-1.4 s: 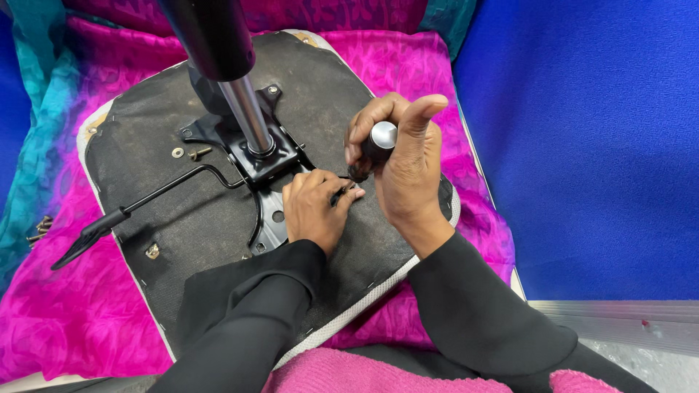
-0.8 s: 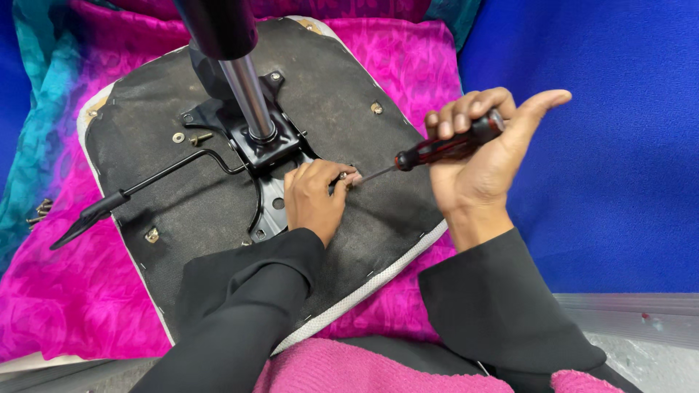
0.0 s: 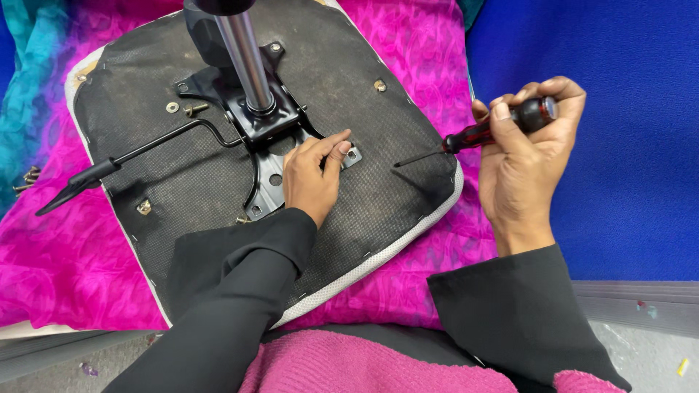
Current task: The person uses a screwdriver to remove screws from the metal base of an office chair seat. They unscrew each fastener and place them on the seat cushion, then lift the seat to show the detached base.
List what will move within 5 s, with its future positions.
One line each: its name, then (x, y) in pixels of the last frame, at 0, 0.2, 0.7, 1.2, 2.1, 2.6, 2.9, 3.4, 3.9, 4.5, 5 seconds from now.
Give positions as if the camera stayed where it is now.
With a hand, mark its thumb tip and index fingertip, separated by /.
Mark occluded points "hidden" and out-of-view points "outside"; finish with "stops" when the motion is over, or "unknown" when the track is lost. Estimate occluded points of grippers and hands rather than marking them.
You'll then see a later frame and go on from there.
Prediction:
black and red screwdriver: (481, 133) (467, 142) (454, 146) (453, 149) (454, 156) (437, 155) (412, 167) (471, 148) (487, 155) (465, 169) (353, 124)
brass-colored screw: hidden hidden hidden (220, 210) (229, 187) stops
brass-colored screw: (242, 221) (242, 221) (242, 221) (242, 221) (238, 191) (243, 196) stops
left hand: (348, 144)/(347, 134) (361, 168)/(361, 150) (309, 188)/(311, 169) (233, 208)/(219, 199) (231, 198)/(227, 173) (145, 231)/(148, 217) (149, 299)/(108, 287) (223, 276)/(133, 260) (193, 271)/(138, 257) (187, 252)/(135, 255) (188, 240)/(186, 259)
right hand: (495, 107)/(542, 94) (477, 113)/(514, 103) (465, 130)/(486, 114) (460, 132)/(476, 120) (465, 141)/(481, 129) (459, 139)/(480, 131) (430, 149)/(446, 137) (484, 119)/(508, 113) (508, 119)/(517, 118) (497, 123)/(491, 154) (292, 67)/(309, 45)

